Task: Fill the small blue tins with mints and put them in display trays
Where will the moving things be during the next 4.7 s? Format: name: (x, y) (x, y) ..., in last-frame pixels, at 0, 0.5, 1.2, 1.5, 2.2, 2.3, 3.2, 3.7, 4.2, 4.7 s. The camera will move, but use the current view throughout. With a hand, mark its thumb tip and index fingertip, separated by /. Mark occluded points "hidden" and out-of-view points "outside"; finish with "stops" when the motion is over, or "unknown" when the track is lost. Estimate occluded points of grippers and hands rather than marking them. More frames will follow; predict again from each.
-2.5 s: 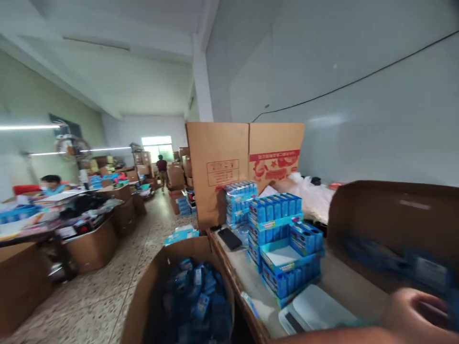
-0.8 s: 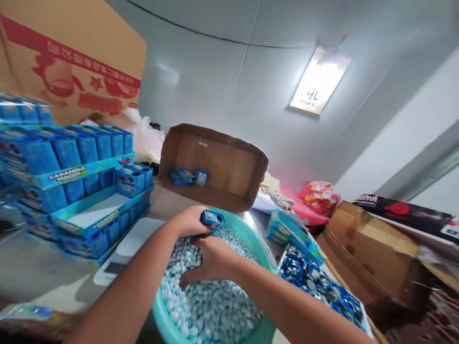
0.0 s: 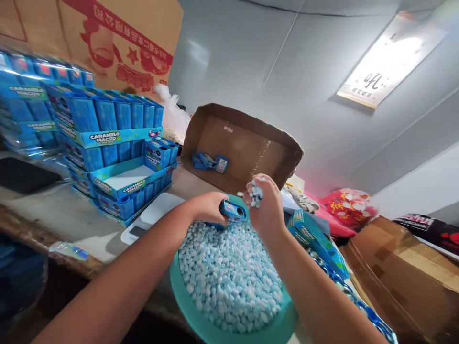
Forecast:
left hand: (228, 225)/(229, 216) (228, 225)/(233, 216) (231, 225)/(236, 214) (231, 225)/(236, 213) (231, 226)/(236, 211) (231, 226)/(236, 211) (234, 225)/(239, 209) (230, 224)/(234, 211) stops
right hand: (254, 183)/(255, 184) (257, 187)/(256, 188) (258, 186)/(255, 190) (257, 186)/(253, 193) (253, 186)/(250, 194) (253, 185)/(250, 195) (242, 190)/(238, 200) (238, 199)/(237, 202) (242, 200)/(241, 194) (242, 193)/(240, 197)

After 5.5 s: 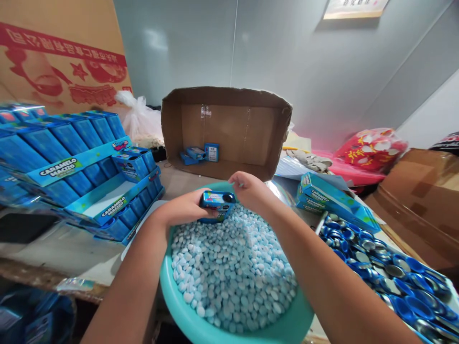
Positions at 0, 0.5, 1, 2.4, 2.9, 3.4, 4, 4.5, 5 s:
handful of pale blue mints: hidden hidden (236, 231) (227, 182) (226, 180) (231, 181) (229, 183) stops
right hand: (239, 191)/(229, 185) (220, 275)/(231, 231) (228, 237)/(236, 244) (230, 161)/(224, 169) (224, 163)/(223, 173) (230, 168)/(225, 175) (230, 168)/(225, 178) (227, 169)/(224, 178) (226, 167)/(223, 180)

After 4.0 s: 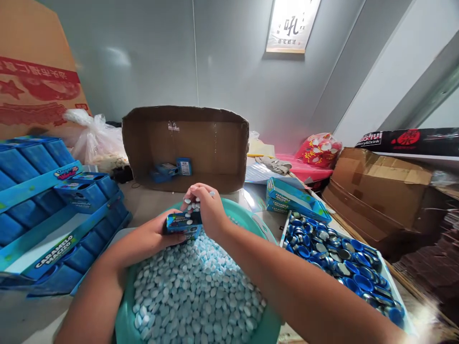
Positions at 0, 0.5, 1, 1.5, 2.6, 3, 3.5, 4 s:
handful of pale blue mints: (192, 204) (190, 206) (192, 206) (191, 214) hidden hidden hidden hidden
right hand: (192, 189)/(189, 199) (189, 190)/(188, 199) (187, 188)/(186, 202) (186, 186)/(183, 201) (185, 193)/(194, 210) (187, 190)/(199, 208) (186, 191)/(194, 209) (178, 201)/(188, 221)

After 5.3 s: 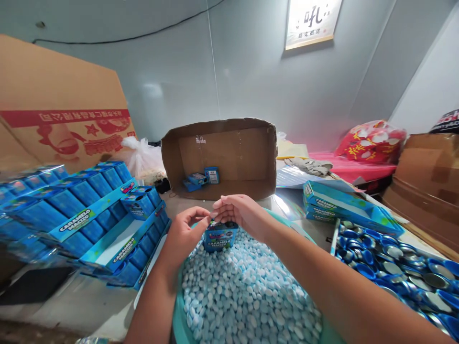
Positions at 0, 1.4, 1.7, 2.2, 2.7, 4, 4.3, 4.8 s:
right hand: (219, 198)/(214, 208) (217, 198)/(212, 210) (218, 198)/(212, 209) (220, 196)/(215, 207) (219, 199)/(213, 209) (214, 199)/(205, 214) (218, 193)/(209, 212) (215, 199)/(210, 212)

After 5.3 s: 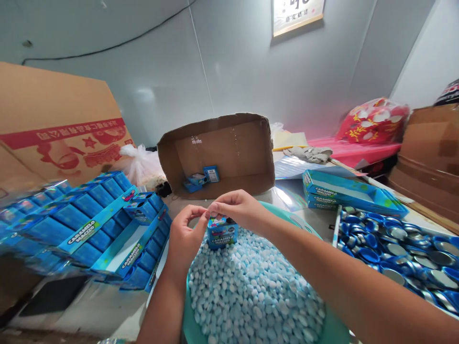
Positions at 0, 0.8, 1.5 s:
right hand: (208, 206)/(208, 214) (210, 199)/(210, 211) (208, 196)/(217, 213)

